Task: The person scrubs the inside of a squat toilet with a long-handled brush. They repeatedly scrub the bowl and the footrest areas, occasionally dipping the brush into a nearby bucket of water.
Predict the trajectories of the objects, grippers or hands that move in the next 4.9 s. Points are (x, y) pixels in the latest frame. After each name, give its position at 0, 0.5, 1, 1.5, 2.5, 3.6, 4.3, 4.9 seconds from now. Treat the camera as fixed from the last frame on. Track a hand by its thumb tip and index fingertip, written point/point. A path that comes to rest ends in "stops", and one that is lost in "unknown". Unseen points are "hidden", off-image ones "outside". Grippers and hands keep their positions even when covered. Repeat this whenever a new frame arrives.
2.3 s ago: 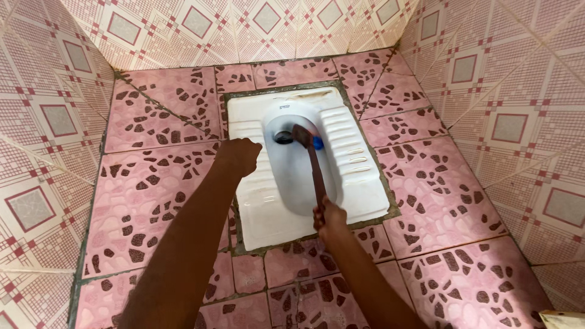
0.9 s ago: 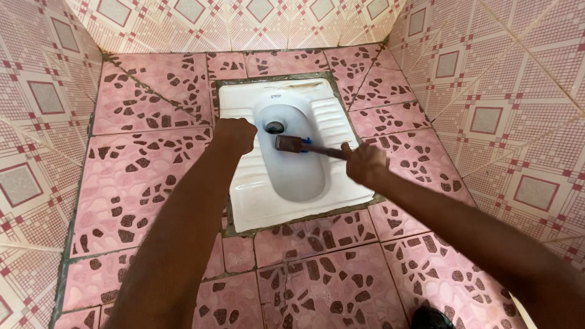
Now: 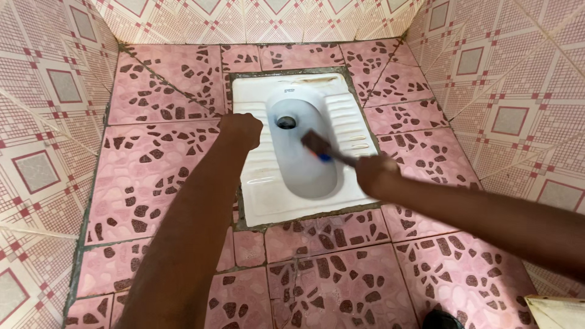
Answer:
long-handled toilet brush with blue and orange bristles: (335, 154) (315, 142) (315, 129) (307, 126) (306, 122) (302, 121) (308, 124) (312, 131)
left hand: (246, 136)/(247, 136) (245, 137)/(247, 138) (239, 139)/(240, 139) (234, 141)/(234, 142) (233, 135)/(235, 136) (233, 136)/(233, 138) (234, 137)/(235, 137) (242, 135)/(245, 135)
right hand: (369, 179)/(372, 175) (338, 161)/(343, 159) (335, 149)/(345, 156) (321, 144)/(325, 142) (319, 138)/(323, 145) (315, 130)/(319, 132) (324, 142)/(329, 145) (338, 152)/(344, 146)

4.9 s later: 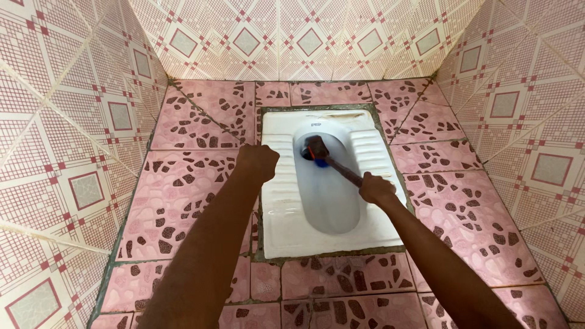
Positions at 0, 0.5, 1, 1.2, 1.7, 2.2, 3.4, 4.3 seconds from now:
long-handled toilet brush with blue and orange bristles: (335, 165) (331, 152) (353, 188) (358, 195) (373, 142) (331, 141) (306, 140) (334, 186)
left hand: (263, 167)/(266, 167) (259, 167)/(261, 168) (254, 163)/(254, 158) (252, 157)/(253, 155) (253, 156)/(253, 151) (244, 154)/(244, 153) (241, 161)/(242, 154) (262, 158)/(263, 151)
right hand: (361, 189)/(368, 183) (351, 159)/(351, 160) (375, 198)/(393, 211) (396, 209)/(406, 224) (383, 169)/(387, 162) (350, 171)/(350, 166) (324, 177)/(330, 175) (352, 214)/(361, 217)

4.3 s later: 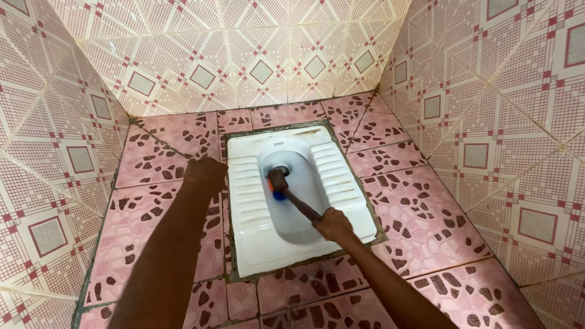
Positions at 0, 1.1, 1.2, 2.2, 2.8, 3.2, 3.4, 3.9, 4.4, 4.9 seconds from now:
long-handled toilet brush with blue and orange bristles: (294, 200) (290, 179) (290, 180) (297, 176) (296, 179) (293, 175) (288, 175) (299, 172) (298, 173) (291, 175)
left hand: (219, 183)/(220, 176) (211, 188)/(214, 186) (217, 191)/(214, 188) (207, 200)/(212, 187) (208, 190)/(211, 187) (209, 190)/(211, 186) (205, 197)/(205, 193) (209, 194)/(213, 189) stops
right hand: (314, 224)/(324, 225) (300, 214)/(303, 205) (301, 213)/(304, 205) (302, 205)/(304, 202) (298, 207)/(300, 207) (297, 194)/(298, 197) (291, 193)/(293, 195) (308, 198)/(315, 193) (311, 197)/(316, 191) (300, 190)/(305, 189)

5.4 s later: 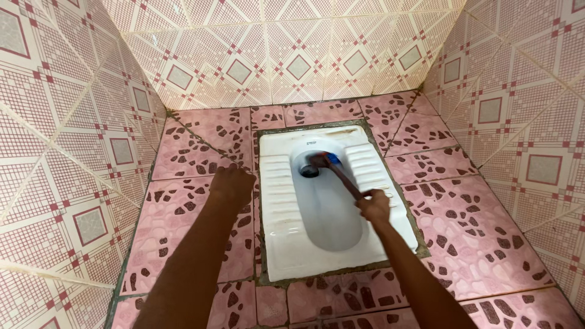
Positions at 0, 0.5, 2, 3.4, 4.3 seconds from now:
long-handled toilet brush with blue and orange bristles: (340, 175) (328, 175) (325, 179) (339, 201) (316, 198)
left hand: (244, 190)/(246, 187) (243, 189)/(245, 186) (231, 191)/(230, 188) (241, 187)/(244, 182) (238, 191)/(241, 187)
right hand: (356, 202)/(361, 196) (349, 202)/(348, 194) (331, 195)/(331, 197) (361, 218)/(368, 219) (328, 227)/(334, 229)

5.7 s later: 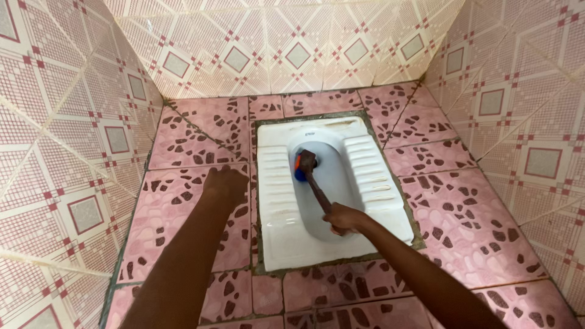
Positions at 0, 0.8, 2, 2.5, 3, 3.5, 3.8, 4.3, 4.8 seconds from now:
long-handled toilet brush with blue and orange bristles: (316, 189) (303, 180) (309, 185) (330, 215) (326, 201) (304, 172) (297, 182) (302, 184) (308, 179)
left hand: (242, 198)/(239, 188) (233, 202)/(235, 194) (237, 194)/(238, 183) (252, 179)/(255, 175) (242, 182)/(246, 177) (239, 187)/(240, 183) (238, 194)/(242, 184) (238, 186)/(239, 185) (240, 192)/(241, 189)
right hand: (325, 218)/(331, 220) (303, 194)/(302, 201) (320, 202)/(319, 218) (354, 238)/(367, 238) (339, 228)/(349, 230) (300, 193)/(306, 187) (290, 224)/(298, 211) (311, 223)/(314, 208) (315, 213)/(315, 208)

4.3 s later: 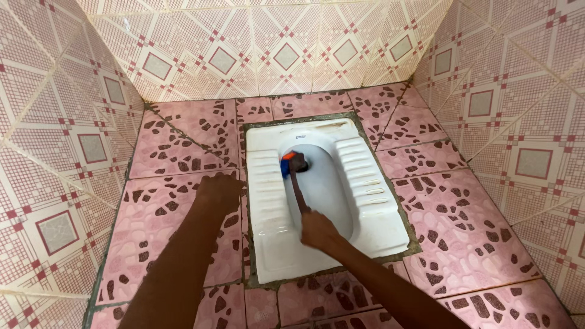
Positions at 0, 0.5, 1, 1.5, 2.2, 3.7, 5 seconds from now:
long-handled toilet brush with blue and orange bristles: (297, 189) (304, 184) (318, 210) (333, 223) (314, 199) (305, 180) (333, 173)
left hand: (230, 195)/(232, 193) (232, 201)/(233, 197) (235, 198)/(238, 195) (236, 199)/(238, 194) (261, 180)/(265, 178) (255, 177)/(259, 175) (254, 176)/(258, 175)
right hand: (308, 231)/(311, 214) (311, 219)/(311, 214) (343, 261)/(343, 232) (356, 240)/(352, 257) (331, 228)/(335, 223) (319, 203)/(326, 205) (348, 199)/(353, 205)

